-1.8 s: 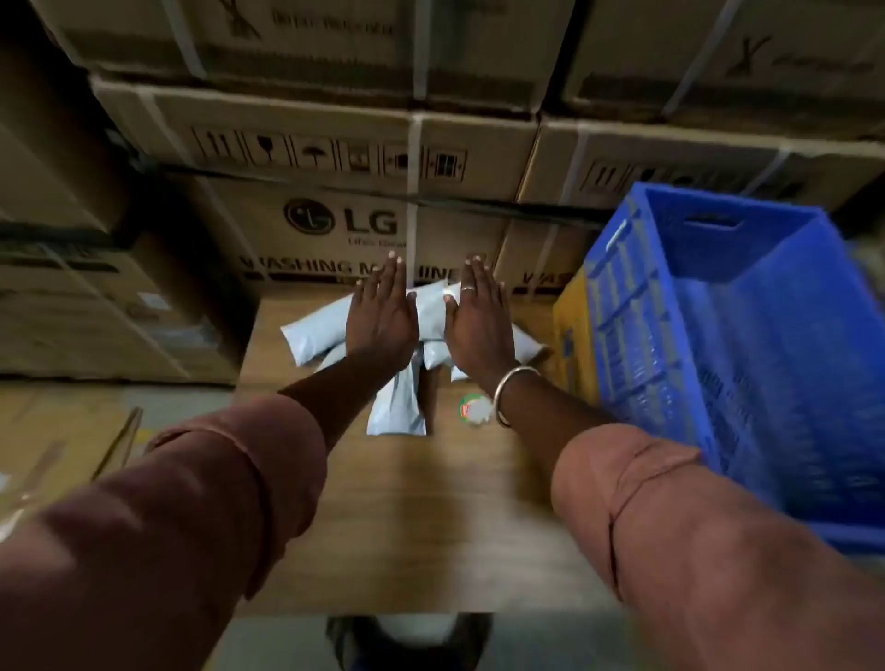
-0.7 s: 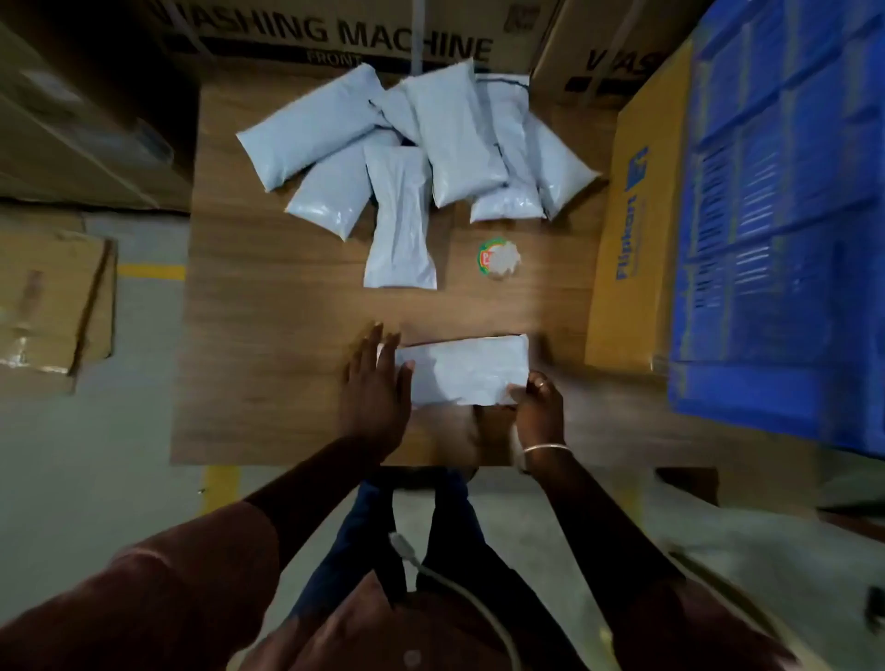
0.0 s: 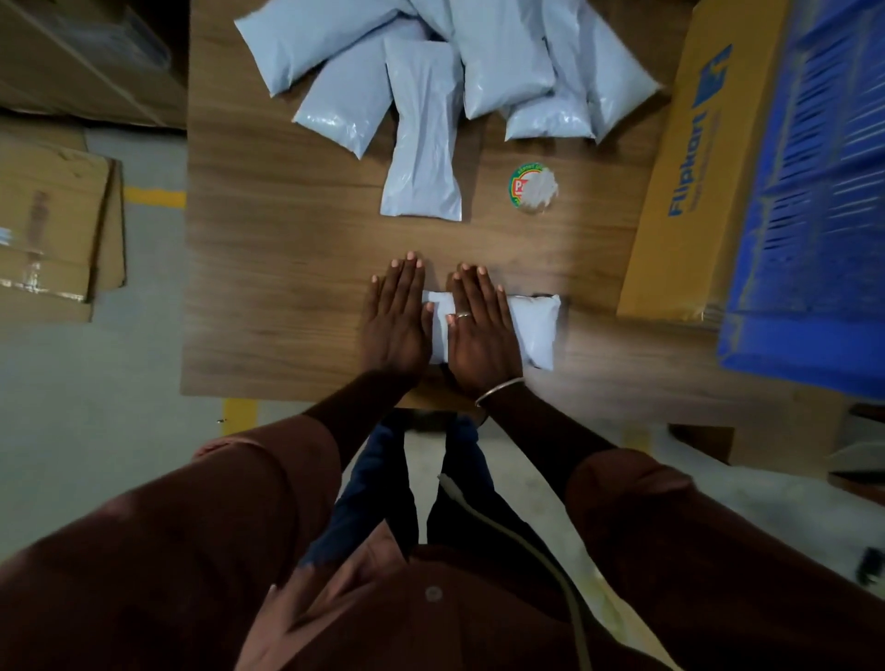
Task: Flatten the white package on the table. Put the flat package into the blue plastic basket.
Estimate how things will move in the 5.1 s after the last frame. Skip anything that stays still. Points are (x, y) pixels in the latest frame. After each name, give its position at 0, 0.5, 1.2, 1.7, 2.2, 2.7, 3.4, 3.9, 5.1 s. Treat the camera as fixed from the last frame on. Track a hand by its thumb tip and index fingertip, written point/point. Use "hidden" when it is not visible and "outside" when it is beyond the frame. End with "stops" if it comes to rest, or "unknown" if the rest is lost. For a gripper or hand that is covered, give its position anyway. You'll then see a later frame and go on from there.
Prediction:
white plastic package: (470, 329) (469, 329) (467, 329) (477, 329) (477, 330) (476, 330) (462, 330) (464, 331) outside
left hand: (422, 302)/(412, 267) (427, 307)/(417, 270) (426, 307)/(418, 269) (472, 318)/(462, 279) (472, 320)/(463, 282) (472, 320)/(465, 282) (429, 312)/(411, 273) (435, 311)/(419, 276) outside
right hand: (456, 316)/(462, 276) (456, 314)/(471, 275) (455, 313)/(467, 274) (497, 334)/(522, 289) (503, 332)/(521, 294) (503, 332)/(522, 294) (471, 318)/(490, 278) (473, 316)/(487, 279) outside

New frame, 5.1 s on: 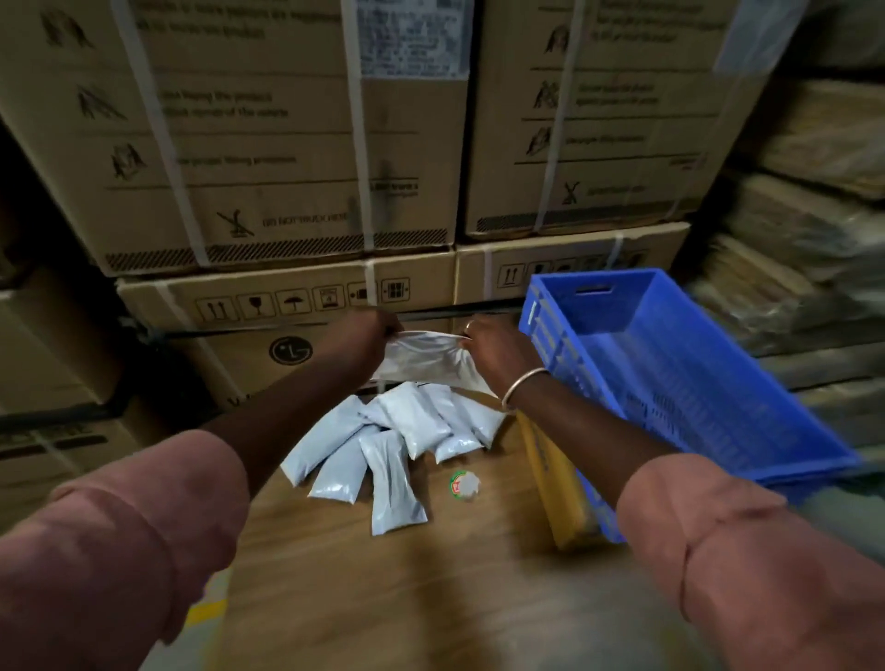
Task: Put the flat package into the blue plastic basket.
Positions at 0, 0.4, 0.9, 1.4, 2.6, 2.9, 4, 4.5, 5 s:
white plastic package: (429, 360) (558, 328) (672, 367) (668, 382) (654, 385) (653, 380) (666, 375) stops
left hand: (385, 337)/(400, 332) (529, 283)/(546, 281) (675, 313)/(686, 319) (673, 333)/(684, 338) (678, 342)/(687, 341) (675, 338)/(685, 331) (334, 229)/(307, 193) (306, 276)/(282, 240) (366, 433)/(352, 414)
right hand: (467, 342)/(471, 345) (617, 309)/(609, 312) (757, 352)/(745, 351) (747, 369)/(736, 362) (714, 396)/(711, 394) (714, 384)/(710, 383) (418, 236)/(423, 205) (378, 278)/(383, 245) (410, 427)/(420, 403)

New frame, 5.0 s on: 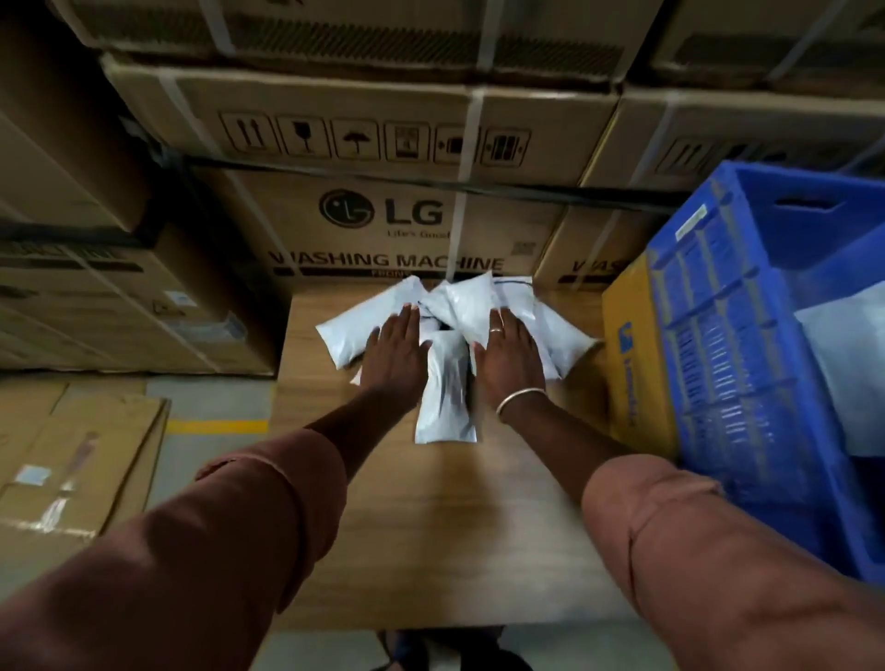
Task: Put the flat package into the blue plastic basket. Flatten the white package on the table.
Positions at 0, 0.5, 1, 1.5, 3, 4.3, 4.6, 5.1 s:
white plastic package: (445, 387) (442, 379) (474, 499) (488, 518) (483, 524) (483, 523) (481, 528) (471, 443)
left hand: (424, 342)/(410, 313) (443, 414)/(431, 380) (471, 542)/(464, 530) (469, 512)/(451, 491) (467, 528)/(454, 492) (455, 522)/(441, 490) (463, 521)/(446, 503) (451, 438)/(439, 410)
right hand: (480, 346)/(497, 318) (452, 415)/(463, 389) (496, 510)/(480, 484) (507, 519)/(517, 480) (482, 529)/(487, 488) (505, 515)/(506, 484) (505, 516)/(500, 496) (496, 425)/(499, 394)

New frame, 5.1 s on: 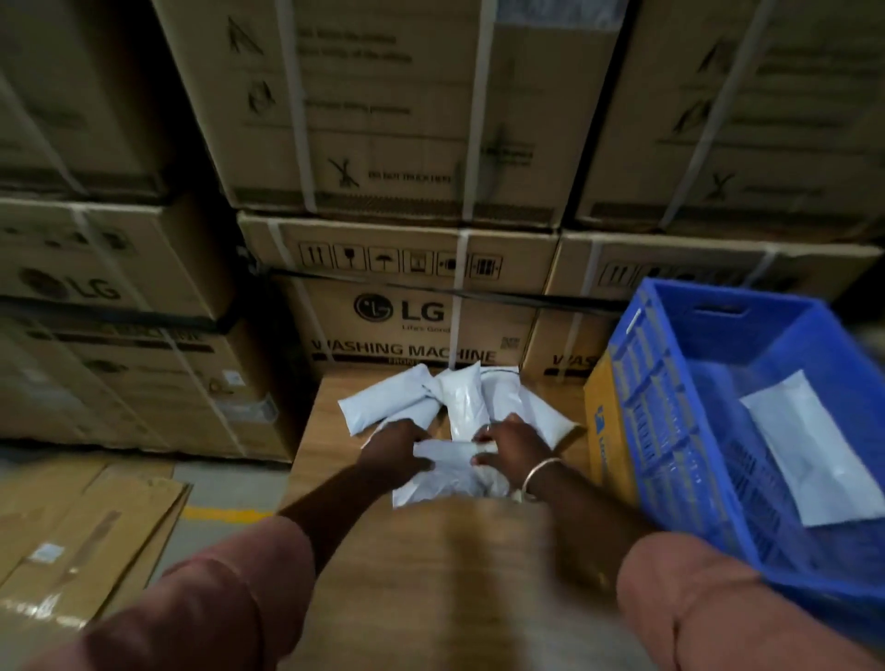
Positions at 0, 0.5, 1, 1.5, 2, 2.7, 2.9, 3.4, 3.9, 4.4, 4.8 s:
white plastic package: (449, 472) (449, 218) (558, 240) (797, 324) (783, 405) (755, 442) (753, 445) (751, 444) (781, 435) (781, 435) hidden
left hand: (434, 471)/(428, 450) (399, 190)/(400, 171) (511, 195)/(520, 187) (807, 265)/(812, 256) (814, 352)/(823, 353) (800, 388)/(815, 396) (805, 397)/(814, 400) (797, 394)/(817, 396) (691, 266)/(691, 246) (383, 314)/(381, 299) (398, 433)/(391, 414)
right hand: (472, 463)/(477, 441) (491, 189)/(484, 176) (616, 224)/(612, 207) outside outside (876, 456)/(863, 451) (872, 461)/(859, 453) (870, 461)/(854, 454) (745, 325)/(766, 296) (468, 324)/(476, 298) (447, 433)/(464, 408)

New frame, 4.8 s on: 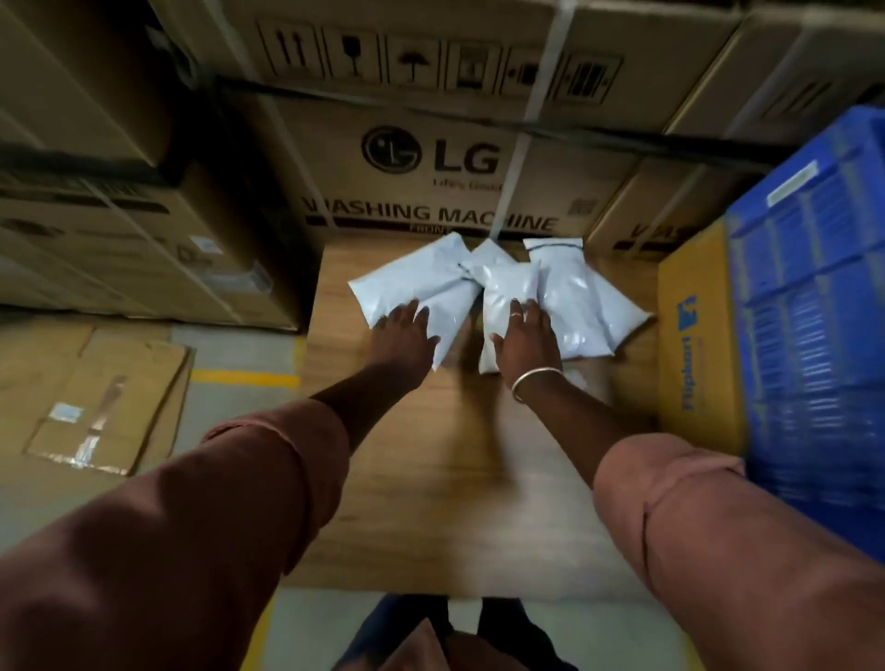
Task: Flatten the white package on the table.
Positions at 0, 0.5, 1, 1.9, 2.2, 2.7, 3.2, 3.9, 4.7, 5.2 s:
white plastic package: (507, 313) (492, 364) (521, 497) (523, 497) (523, 495) (527, 489) (529, 491) (531, 495) (523, 500) (521, 498)
left hand: (434, 338)/(422, 311) (434, 367)/(426, 334) (504, 490)/(493, 457) (505, 499)/(492, 460) (503, 497)/(493, 460) (515, 485)/(501, 450) (519, 475)/(505, 439) (521, 475)/(509, 443) (506, 501)/(496, 464) (505, 500)/(496, 463)
right hand: (497, 338)/(519, 306) (487, 411)/(518, 362) (549, 497)/(545, 461) (518, 503)/(529, 464) (515, 498)/(526, 463) (544, 488)/(548, 452) (545, 481)/(553, 444) (554, 475)/(554, 445) (518, 507)/(525, 468) (519, 505)/(523, 467)

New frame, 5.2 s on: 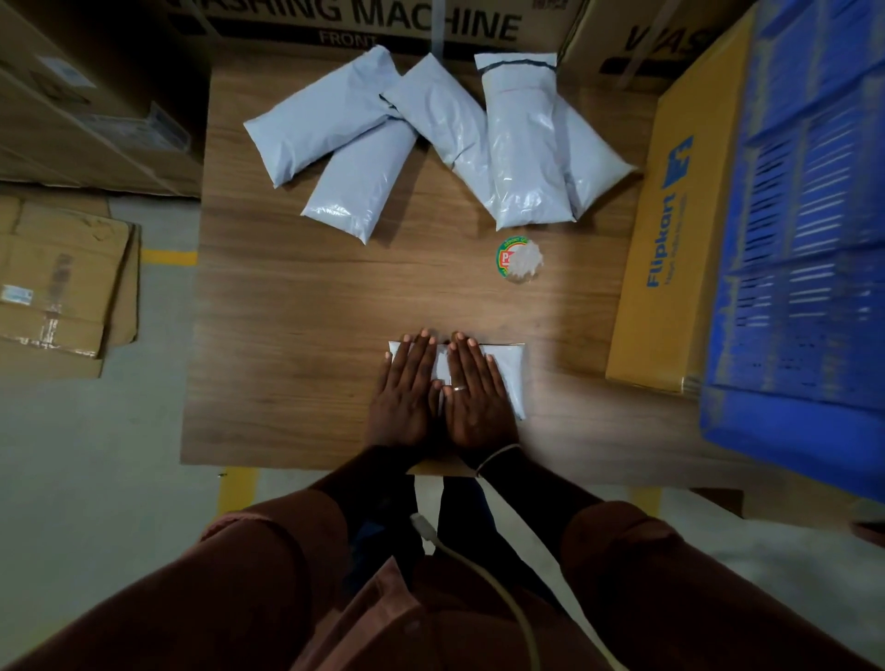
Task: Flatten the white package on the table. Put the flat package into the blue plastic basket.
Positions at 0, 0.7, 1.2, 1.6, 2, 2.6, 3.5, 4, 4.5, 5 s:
white plastic package: (455, 379) (467, 377) (465, 379) (462, 389) (451, 210) hidden outside outside outside outside
left hand: (434, 382)/(428, 343) (448, 366)/(438, 330) (451, 371)/(444, 337) (459, 380)/(441, 355) (447, 221)/(434, 182) unknown
right hand: (450, 386)/(459, 347) (491, 381)/(507, 345) (492, 381)/(501, 346) (486, 387)/(490, 355) (496, 211)/(505, 150) unknown

